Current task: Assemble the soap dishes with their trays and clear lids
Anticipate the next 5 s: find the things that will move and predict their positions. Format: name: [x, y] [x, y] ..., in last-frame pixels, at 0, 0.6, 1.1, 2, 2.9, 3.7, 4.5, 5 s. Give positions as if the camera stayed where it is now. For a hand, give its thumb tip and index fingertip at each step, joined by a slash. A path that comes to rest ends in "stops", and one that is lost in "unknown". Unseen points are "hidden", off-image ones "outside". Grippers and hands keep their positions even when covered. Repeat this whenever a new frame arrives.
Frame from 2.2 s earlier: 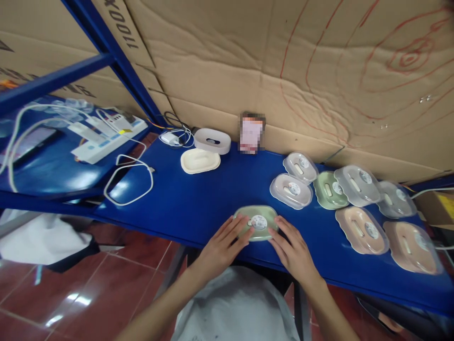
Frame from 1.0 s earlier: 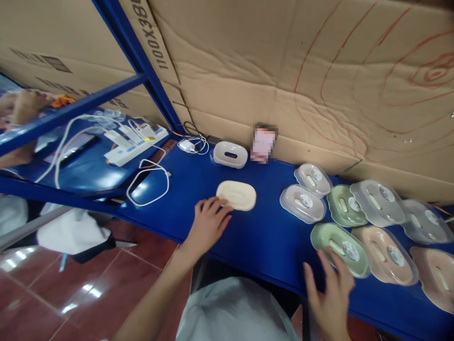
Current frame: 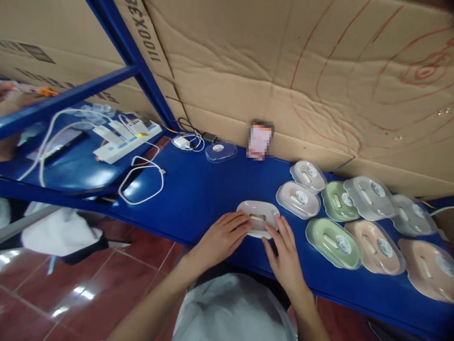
lilac soap dish: [258, 217] [255, 220] [257, 218] [256, 219] [253, 219] [192, 187] stops
cream soap tray: [258, 232] [256, 220] [256, 219] hidden hidden hidden hidden hidden
clear lid with sticker: [221, 152] [221, 150] [232, 190] [256, 215] [252, 215] [191, 183] stops
lilac soap dish: [298, 201] [298, 201] [298, 201] [298, 201] [298, 201] [298, 201] [250, 211] [250, 210]
clear lid with sticker: [300, 198] [300, 198] [300, 198] [300, 198] [300, 198] [300, 198] [249, 206] [240, 166]
lilac soap dish: [308, 176] [308, 176] [308, 176] [308, 176] [308, 176] [311, 178] [281, 183] [293, 174]
left hand: [244, 234]/[253, 227] [224, 172]/[225, 156] [224, 203]/[227, 194] [245, 234]/[250, 227] [243, 232]/[248, 224] [232, 216]/[236, 203] [243, 218]/[250, 206] [250, 225]/[256, 214]
right hand: [266, 241]/[262, 226] [266, 242]/[259, 229] [266, 240]/[271, 217] [268, 240]/[270, 222] [265, 245]/[266, 225] [284, 196]/[284, 180] [281, 192]/[280, 183] [290, 191]/[283, 180]

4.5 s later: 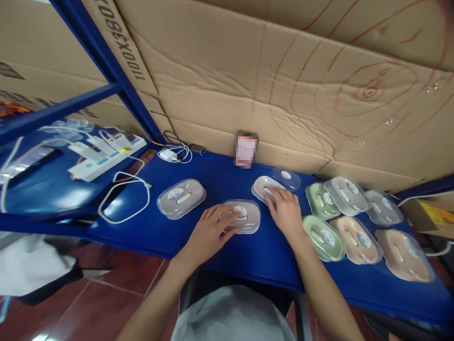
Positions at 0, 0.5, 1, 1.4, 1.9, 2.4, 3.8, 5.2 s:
green soap dish: [323, 239] [323, 239] [323, 239] [323, 239] [323, 239] [314, 235] [278, 229] hidden
clear lid with sticker: [326, 237] [326, 237] [326, 237] [326, 237] [326, 237] [319, 233] [294, 201] [294, 201]
lilac soap dish: [182, 199] [182, 199] [182, 199] [188, 196] [195, 199] [201, 190] [190, 188] [190, 188]
clear lid with sticker: [180, 195] [180, 195] [180, 195] [190, 192] [192, 174] stops
lilac soap dish: [241, 218] [242, 217] [236, 198] stops
clear lid with sticker: [240, 213] [229, 175] [229, 175] [229, 175] [229, 175] [229, 175] [229, 175] hidden
cream soap tray: hidden hidden [242, 221] [242, 221] [242, 221] [242, 221] [235, 227] [229, 230]
lilac soap dish: [267, 189] [276, 180] [271, 173] stops
cream soap tray: hidden [263, 197] [265, 194] [278, 190] stops
gray soap dish: [347, 196] [347, 196] [347, 196] [347, 196] [347, 196] [347, 196] [347, 196] [255, 194]
clear lid with sticker: [349, 192] [349, 192] [349, 192] [349, 192] [349, 192] [349, 192] [349, 192] [262, 189]
left hand: [235, 226]/[241, 213] [243, 232]/[247, 221] [236, 211]/[243, 205] [193, 202]/[187, 189] [197, 201]/[194, 193] [203, 198]/[205, 190] [250, 247]/[256, 236] [263, 212]/[239, 177]
right hand: [270, 197]/[269, 188] [278, 195]/[271, 185] [271, 203]/[264, 196] [250, 213]/[242, 204] [252, 208]/[252, 199] [311, 236]/[318, 217] [281, 245]/[269, 234] [269, 212]/[269, 186]

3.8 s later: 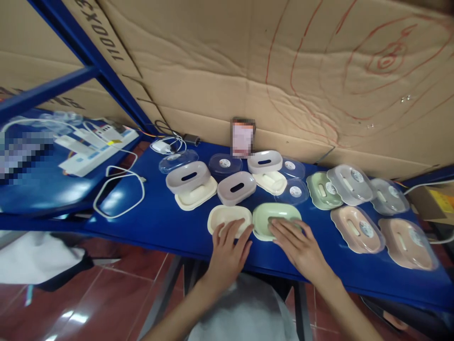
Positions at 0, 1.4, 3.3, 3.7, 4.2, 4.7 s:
green soap dish: [276, 220] hidden [244, 203] [252, 191] stops
gray soap dish: [350, 185] [253, 186] [210, 146] stops
clear lid with sticker: [353, 181] [258, 180] [282, 160] stops
cream soap tray: hidden hidden [179, 171] [193, 167] stops
pink soap dish: [358, 229] [358, 229] [358, 229] [348, 224] [241, 230] [184, 223]
clear lid with sticker: [362, 226] [362, 226] [362, 226] [351, 221] [256, 227] [206, 143]
left hand: [247, 239]/[253, 228] [258, 205]/[232, 168] [163, 166]/[157, 158] [190, 164]/[185, 155] [246, 252]/[225, 205] [174, 229]/[155, 212]
right hand: [279, 236]/[266, 225] [266, 204]/[265, 176] [235, 179]/[226, 168] [341, 234]/[361, 216] [258, 250]/[257, 219] [201, 164]/[197, 153]

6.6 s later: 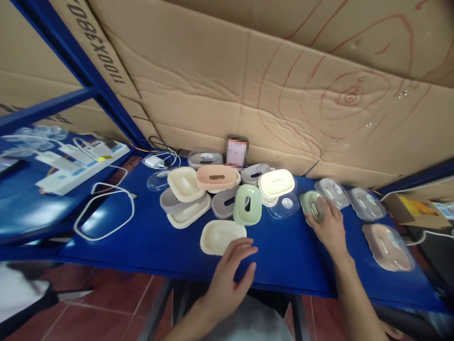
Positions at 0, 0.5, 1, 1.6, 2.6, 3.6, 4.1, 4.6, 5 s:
green soap dish: [314, 207] [319, 230] [277, 260] [234, 255] [194, 217] [222, 176] stops
clear lid with sticker: [316, 203] [321, 228] [285, 260] [259, 174] [258, 170] stops
cream soap tray: hidden hidden hidden [236, 253] [192, 233] [177, 182] [172, 166] stops
cream soap tray: [276, 183] [283, 222] [277, 237] stops
pink soap dish: [388, 246] [388, 246] [388, 246] [388, 246] [388, 246] [388, 246] [364, 242] [319, 245] [241, 248]
clear lid with sticker: [392, 243] [392, 243] [392, 243] [392, 243] [392, 243] [392, 243] [366, 239] [316, 239] [258, 239]
left hand: [250, 265]/[258, 253] [292, 261]/[297, 246] [287, 290]/[269, 241] [237, 273]/[233, 243] [197, 227]/[187, 209] unknown
right hand: [308, 211]/[320, 198] [310, 236]/[325, 224] [286, 282]/[296, 251] [261, 194]/[258, 180] [203, 207]/[195, 206] [319, 211]/[323, 199] [345, 242]/[359, 227] unknown

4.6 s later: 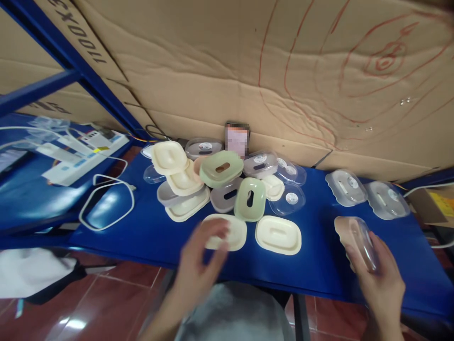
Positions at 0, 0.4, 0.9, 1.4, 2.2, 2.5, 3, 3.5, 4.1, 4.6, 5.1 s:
gray soap dish: [346, 189] [346, 189] [346, 189] [346, 189] [346, 189] [346, 189] [347, 184] [328, 199] [235, 248] [236, 235] [273, 177]
clear lid with sticker: [348, 186] [348, 186] [348, 186] [348, 186] [348, 186] [348, 186] [348, 181] [339, 200] [278, 181] [269, 172] [269, 172]
cream soap tray: hidden hidden hidden hidden hidden hidden hidden hidden [235, 251] [234, 238] [226, 242]
pink soap dish: [321, 252] [229, 259] [167, 258] [136, 235] [272, 167] [292, 163] [313, 176] stops
clear lid with sticker: [323, 242] [254, 242] [198, 147] [188, 140] stops
cream soap tray: hidden hidden [185, 247] [196, 248] [213, 250] [225, 250] [268, 195] [265, 202] stops
left hand: [223, 239]/[222, 217] [230, 272]/[214, 212] [157, 268]/[153, 226] [139, 246]/[142, 207] [209, 276]/[192, 225] [224, 270]/[203, 226] [272, 210]/[251, 185] [283, 235]/[272, 201] [242, 263]/[212, 219] [247, 254]/[211, 213] [244, 250]/[207, 210]

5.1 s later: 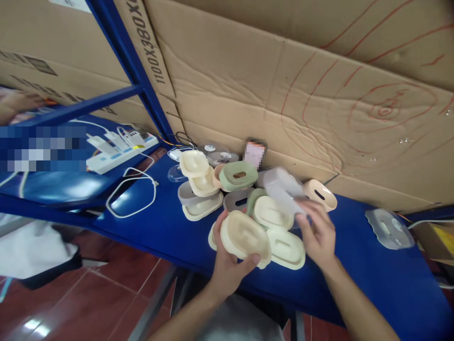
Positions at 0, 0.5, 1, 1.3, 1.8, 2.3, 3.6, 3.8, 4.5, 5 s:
gray soap dish: [285, 189] [288, 172] stops
cream soap tray: [245, 238] [251, 232] [224, 221] [220, 214] stops
gray soap dish: [389, 229] [389, 229] [389, 229] [389, 229] [364, 240] [241, 253] [154, 203] [152, 192] [189, 184] [190, 182]
clear lid with sticker: [392, 226] [392, 226] [392, 226] [392, 226] [366, 236] [252, 251] hidden hidden hidden hidden
cream soap tray: hidden hidden hidden hidden hidden hidden [160, 232] [159, 229] [162, 228] [234, 216]
left hand: [257, 251]/[224, 212] [261, 248]/[228, 215] [218, 234]/[203, 213] [220, 234]/[212, 213] [224, 253]/[228, 245] [236, 268]/[231, 221] [137, 238]/[147, 211] [136, 233]/[143, 209] [140, 241]/[157, 208] [200, 213]/[194, 196]
right hand: [297, 212]/[290, 202] [299, 210]/[294, 194] [241, 240]/[225, 229] [299, 220]/[301, 205] [352, 241]/[372, 231] [251, 289]/[251, 232] [170, 196]/[165, 196] [169, 188]/[162, 184] [165, 256]/[166, 236] [242, 234]/[228, 223]

